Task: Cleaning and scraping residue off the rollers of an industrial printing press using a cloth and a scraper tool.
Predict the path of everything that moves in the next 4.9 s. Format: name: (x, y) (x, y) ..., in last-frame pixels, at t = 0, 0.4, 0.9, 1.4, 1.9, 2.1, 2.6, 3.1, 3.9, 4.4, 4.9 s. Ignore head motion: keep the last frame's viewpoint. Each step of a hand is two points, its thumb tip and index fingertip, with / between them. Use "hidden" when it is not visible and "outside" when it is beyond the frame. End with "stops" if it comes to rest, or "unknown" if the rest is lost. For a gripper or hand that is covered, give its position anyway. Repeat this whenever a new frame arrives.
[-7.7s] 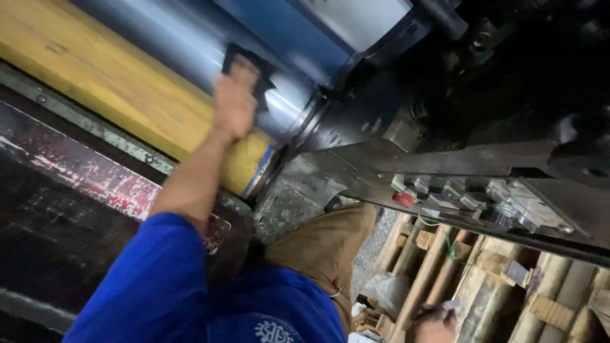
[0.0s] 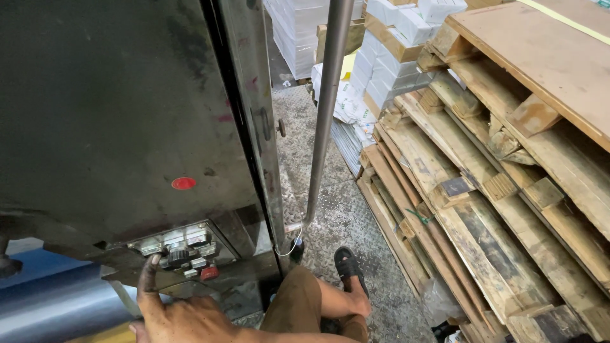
black cloth: hidden hidden hidden hidden outside outside outside outside outside (157, 268) (160, 263)
flat metal scraper blade: (128, 300) (129, 300) (127, 302) (147, 296) (164, 291) (165, 284) (165, 286) (170, 282) (197, 294) (258, 302) (279, 299)
left hand: (139, 302)/(151, 258) (157, 296)/(162, 258) unknown
right hand: (135, 334)/(160, 265) (139, 332)/(158, 264) (142, 326)/(163, 259) (165, 316)/(162, 257) (171, 309)/(167, 257) (175, 302)/(171, 249) (175, 303)/(171, 254) (180, 297)/(178, 245) (205, 305)/(205, 254) (262, 318)/(260, 279) (282, 309)/(282, 271)

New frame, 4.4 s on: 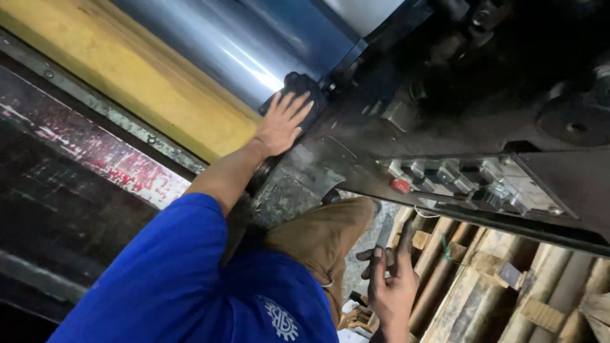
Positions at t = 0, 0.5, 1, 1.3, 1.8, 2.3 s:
black cloth: (299, 93) (300, 90) (245, 31) (264, 41) (303, 83) (297, 74)
flat metal scraper blade: (383, 238) (388, 246) (402, 249) (405, 243) (404, 249) (411, 270)
left hand: (298, 128)/(310, 100) (292, 114)/(298, 85) (253, 58)/(248, 36) (256, 69)/(261, 44) (307, 115)/(312, 87) (288, 94)/(294, 75)
right hand: (376, 252)/(402, 226) (386, 256)/(411, 232) (396, 259)/(421, 241) (397, 255)/(420, 236) (398, 263)/(427, 245) (406, 278)/(432, 261)

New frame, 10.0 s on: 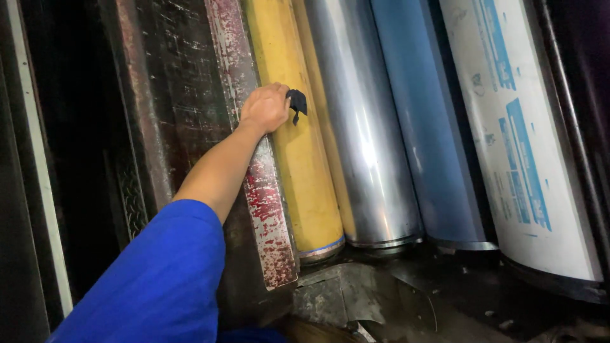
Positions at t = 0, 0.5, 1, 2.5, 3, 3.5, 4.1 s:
black cloth: (296, 102) (296, 102) (294, 103) (292, 103) (290, 102) (288, 100) (284, 102)
left hand: (288, 100)/(284, 96) (288, 99)/(283, 96) (288, 98)/(281, 94) (287, 99)/(279, 98) (285, 99)/(277, 97) (283, 97)/(277, 94) (273, 98)/(271, 88)

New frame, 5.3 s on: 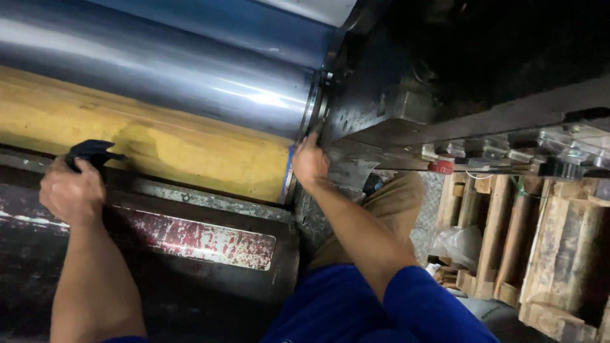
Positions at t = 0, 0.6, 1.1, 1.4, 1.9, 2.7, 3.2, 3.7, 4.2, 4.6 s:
flat metal scraper blade: (315, 131) (311, 128) (311, 119) (306, 129) (304, 130) (311, 126) (309, 116) (306, 137) (291, 147) (295, 141)
right hand: (300, 140)/(308, 136) (293, 139)/(312, 123) (295, 130)/(305, 122) (293, 145)/(308, 128) (291, 149)/(308, 123) (299, 138)/(308, 128) (294, 126)/(312, 110) (300, 145)/(306, 139) (292, 152)/(295, 151) (292, 144)/(287, 151)

